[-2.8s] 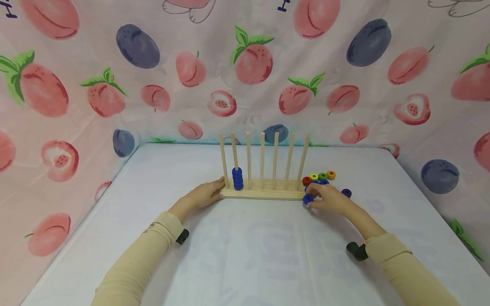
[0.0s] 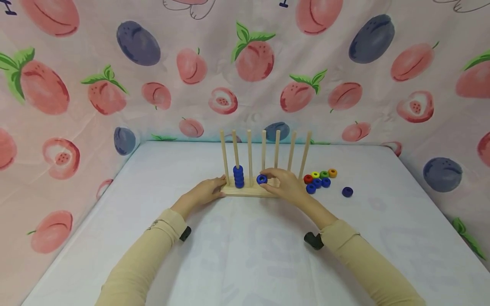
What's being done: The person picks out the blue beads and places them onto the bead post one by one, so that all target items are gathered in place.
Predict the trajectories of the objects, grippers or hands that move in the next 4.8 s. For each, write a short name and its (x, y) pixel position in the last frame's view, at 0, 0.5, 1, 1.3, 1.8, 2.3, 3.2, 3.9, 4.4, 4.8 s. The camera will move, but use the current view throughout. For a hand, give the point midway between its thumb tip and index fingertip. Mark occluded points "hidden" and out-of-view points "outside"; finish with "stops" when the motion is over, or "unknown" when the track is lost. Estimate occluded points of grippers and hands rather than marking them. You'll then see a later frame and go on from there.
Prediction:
blue bead: (262, 179) (252, 173) (244, 168) (243, 164) (239, 157) (237, 143) (236, 126) (234, 127) (233, 127) (238, 164)
right hand: (262, 180) (252, 174) (245, 170) (243, 166) (240, 158) (237, 144) (235, 127) stops

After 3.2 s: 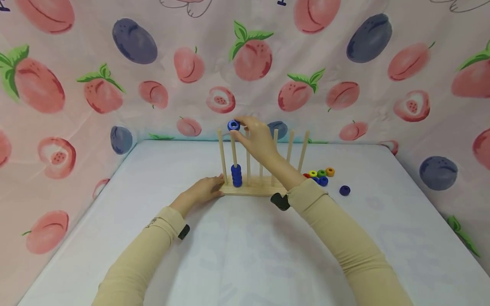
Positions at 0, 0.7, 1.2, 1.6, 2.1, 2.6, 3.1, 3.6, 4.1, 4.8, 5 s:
blue bead: (234, 125) (232, 126) (231, 126) (236, 164) stops
right hand: (233, 126) (232, 127) (232, 127) (232, 128) (233, 128) (236, 132) (244, 141) (260, 153) (273, 164) (296, 174) (301, 176)

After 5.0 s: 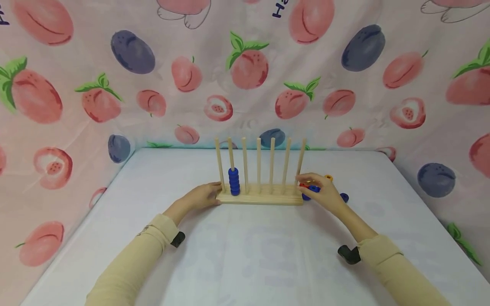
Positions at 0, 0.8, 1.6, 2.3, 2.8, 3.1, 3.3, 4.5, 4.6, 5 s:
blue bead: (321, 188) (321, 188) (321, 188) (320, 187) (320, 187) (321, 188) (321, 188) (314, 188) (313, 188) (307, 192)
right hand: (299, 183) (317, 181) (322, 185) (322, 187) (320, 188) (320, 188) (321, 187) (315, 187) (313, 188) (306, 192)

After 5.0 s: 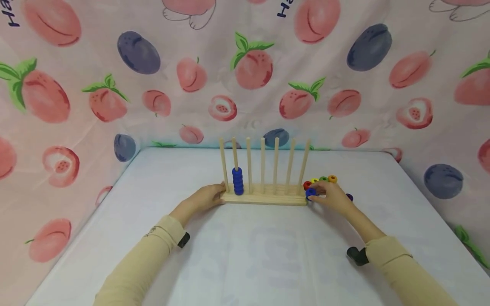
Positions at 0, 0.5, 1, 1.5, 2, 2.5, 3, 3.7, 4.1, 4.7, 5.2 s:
blue bead: (311, 193) (299, 196) (288, 194) (274, 194) (259, 190) (250, 188) (244, 182) (239, 172) (237, 163) (235, 140) (234, 135)
right hand: (310, 193) (299, 196) (287, 196) (273, 194) (259, 191) (250, 187) (244, 183) (239, 173) (237, 164) (236, 141) (234, 136)

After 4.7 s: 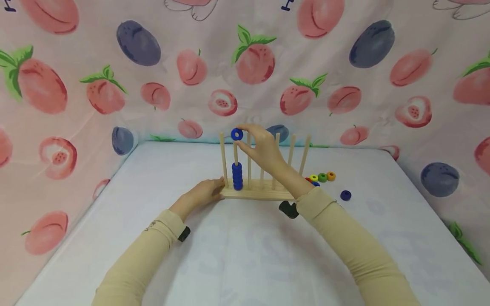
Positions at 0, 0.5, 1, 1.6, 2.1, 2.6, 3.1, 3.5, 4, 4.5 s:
blue bead: (237, 134) (235, 130) (234, 129) (237, 161) stops
right hand: (237, 136) (235, 131) (234, 132) (235, 131) (235, 131) (240, 135) (246, 139) (261, 145) (280, 158) (297, 166)

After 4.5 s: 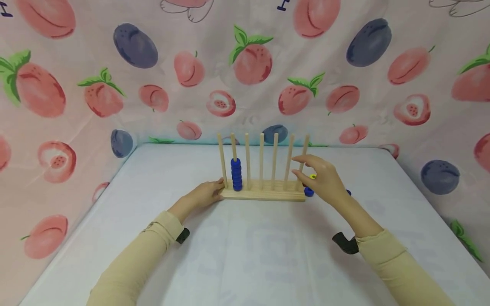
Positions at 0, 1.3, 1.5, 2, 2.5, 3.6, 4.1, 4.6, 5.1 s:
right hand: (295, 166) (319, 180) (319, 181) (318, 185) (316, 187) (318, 184) (317, 182) (314, 182) (309, 187)

